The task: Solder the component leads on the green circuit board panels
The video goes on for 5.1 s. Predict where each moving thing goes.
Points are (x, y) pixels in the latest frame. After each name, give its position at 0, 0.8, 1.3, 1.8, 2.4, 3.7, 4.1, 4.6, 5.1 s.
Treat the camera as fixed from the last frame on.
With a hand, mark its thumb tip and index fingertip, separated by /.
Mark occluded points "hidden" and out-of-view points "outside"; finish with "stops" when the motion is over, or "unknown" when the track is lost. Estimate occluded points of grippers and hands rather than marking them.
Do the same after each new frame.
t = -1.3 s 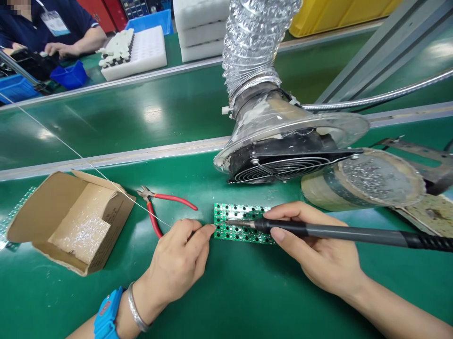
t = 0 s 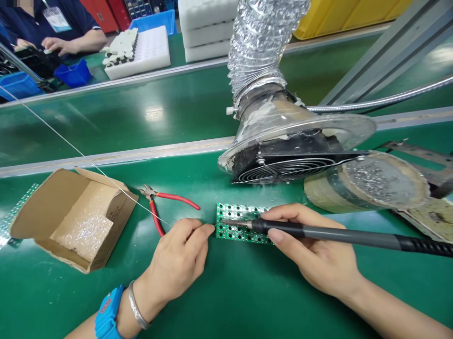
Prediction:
grey and black soldering iron: (336, 234) (361, 236) (367, 235) (290, 301) (340, 237) (331, 240) (331, 239) (341, 239) (336, 239)
thin silver solder wire: (99, 169) (99, 171) (100, 167) (106, 175) (108, 159) (115, 155) (117, 153) (118, 152) (119, 151)
green circuit board panel: (256, 223) (256, 223) (260, 239) (256, 237) stops
left hand: (202, 235)/(212, 228) (203, 235)/(211, 231) (209, 251)/(220, 249) (226, 296)/(239, 308) (200, 276)/(205, 284) (195, 256)/(197, 260) (197, 256)/(200, 260) (202, 254)/(204, 258) (205, 252)/(207, 252)
right hand: (269, 228)/(265, 222) (288, 228)/(286, 217) (301, 226)/(294, 216) (265, 276)/(246, 284) (270, 230)/(269, 225) (267, 234)/(264, 229) (268, 233)/(266, 229) (276, 232)/(275, 229) (274, 233)/(272, 230)

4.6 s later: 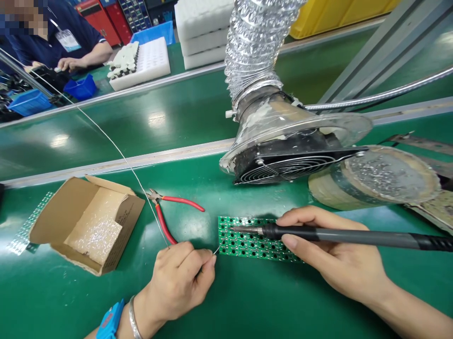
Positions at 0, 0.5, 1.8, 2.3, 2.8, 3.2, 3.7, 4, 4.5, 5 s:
grey and black soldering iron: (347, 236) (342, 236) (364, 234) (368, 234) (362, 235) (372, 231) (384, 233) (398, 233) (386, 232) (384, 232)
thin silver solder wire: (125, 159) (126, 158) (133, 166) (129, 165) (130, 166) (133, 166) (135, 167) (136, 168) (143, 166) (145, 167)
left hand: (208, 255)/(211, 259) (211, 253)/(213, 253) (235, 274)/(240, 276) (221, 257)/(226, 256) (221, 252)/(226, 251) (228, 253)/(233, 252) (229, 251)/(234, 250) (236, 257)/(242, 256) (241, 253)/(245, 254) (242, 247)/(245, 246)
right hand: (281, 231)/(279, 228) (279, 232)/(277, 230) (294, 229)/(295, 227) (295, 228)/(295, 228) (290, 230)/(288, 228) (301, 228)/(300, 228) (305, 229)/(303, 227) (323, 229)/(321, 226) (315, 229)/(312, 226) (311, 230)/(311, 228)

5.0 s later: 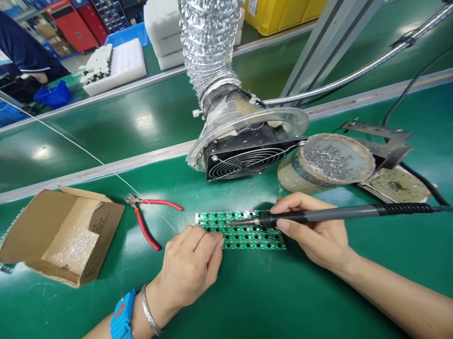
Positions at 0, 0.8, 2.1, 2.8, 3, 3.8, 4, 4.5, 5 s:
grey and black soldering iron: (329, 214) (333, 214) hidden (332, 219) (331, 223) (328, 227) (339, 224) (358, 218) (344, 215)
thin silver solder wire: (115, 174) (118, 175) (115, 196) (100, 183) (103, 186) (109, 187) (110, 188) (116, 170) (106, 200)
left hand: (216, 242)/(219, 241) (220, 238)/(223, 237) (243, 291)/(245, 293) (204, 249)/(204, 261) (202, 246)/(202, 259) (204, 243)/(205, 254) (206, 251)/(209, 254) (234, 260)/(238, 264) (216, 250)/(219, 254)

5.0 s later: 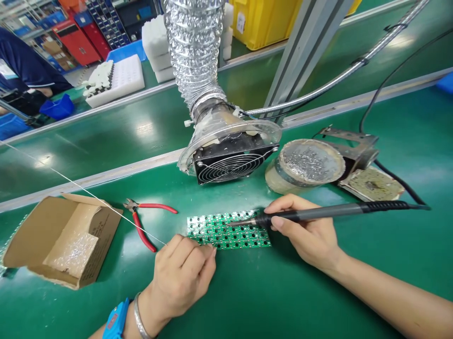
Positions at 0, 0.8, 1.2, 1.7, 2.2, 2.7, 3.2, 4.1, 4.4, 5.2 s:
grey and black soldering iron: (319, 213) (326, 212) (321, 213) (333, 211) (332, 210) (338, 210) (332, 215) (305, 211) (295, 210) (356, 221)
thin silver solder wire: (106, 203) (111, 202) (112, 198) (114, 200) (116, 195) (118, 193) (114, 200) (126, 216) (134, 223) (131, 201)
green circuit board panel: (229, 230) (229, 230) (229, 230) (229, 230) (229, 230) (229, 230) (228, 251) (231, 233) stops
left hand: (208, 249)/(210, 253) (211, 245)/(213, 248) (214, 243)/(214, 246) (215, 242)/(217, 240) (221, 242)/(223, 240) (221, 238)/(223, 234) (206, 244)/(211, 246) (223, 273)/(234, 273) (227, 281)/(238, 283) (223, 244)/(231, 240)
right hand: (270, 216)/(268, 215) (277, 214)/(274, 213) (273, 215)/(271, 215) (282, 213)/(279, 212) (281, 214)/(278, 213) (287, 212)/(284, 209) (281, 211)/(277, 204) (264, 213)/(258, 204) (263, 213)/(257, 206) (299, 219)/(294, 215)

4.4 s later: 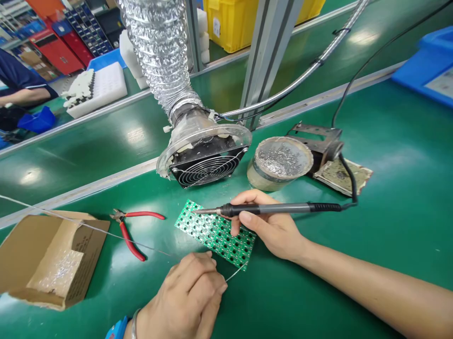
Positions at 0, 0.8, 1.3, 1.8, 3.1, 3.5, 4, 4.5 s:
grey and black soldering iron: (269, 208) (324, 213) (323, 212) (319, 213) (312, 215) (309, 210) (305, 212) (305, 212)
thin silver solder wire: (117, 236) (113, 214) (115, 213) (117, 214) (111, 205) (107, 211) (108, 207) (109, 208)
left hand: (213, 284)/(223, 286) (209, 247)/(216, 243) (205, 246)/(213, 240) (205, 246)/(212, 241) (205, 239)/(211, 233) (197, 240)/(206, 229) stops
right hand: (241, 214)/(236, 207) (276, 216)/(272, 212) (276, 214)/(272, 211) (270, 216)/(267, 214) (261, 216)/(259, 214) (263, 212)/(258, 207) (261, 214)/(257, 211) (260, 213)/(256, 210)

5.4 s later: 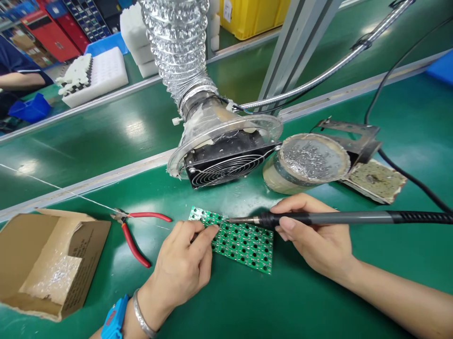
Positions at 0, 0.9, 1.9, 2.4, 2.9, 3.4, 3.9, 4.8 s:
grey and black soldering iron: (336, 218) (319, 208) (320, 209) (319, 207) (313, 206) (313, 206) (312, 204) (321, 205)
thin silver solder wire: (106, 207) (105, 214) (101, 215) (110, 229) (96, 205) stops
left hand: (205, 240)/(217, 227) (198, 240)/(212, 232) (196, 242)/(212, 234) (217, 266)/(234, 262) (197, 238)/(206, 229) (198, 237)/(207, 229) (197, 237)/(208, 230) (200, 238)/(210, 231)
right hand: (277, 216)/(274, 214) (267, 213)/(264, 211) (269, 213)/(264, 211) (268, 210)/(263, 207) (261, 210)/(258, 208) (260, 209)/(257, 208) (261, 209)/(259, 208) (273, 209)/(267, 207)

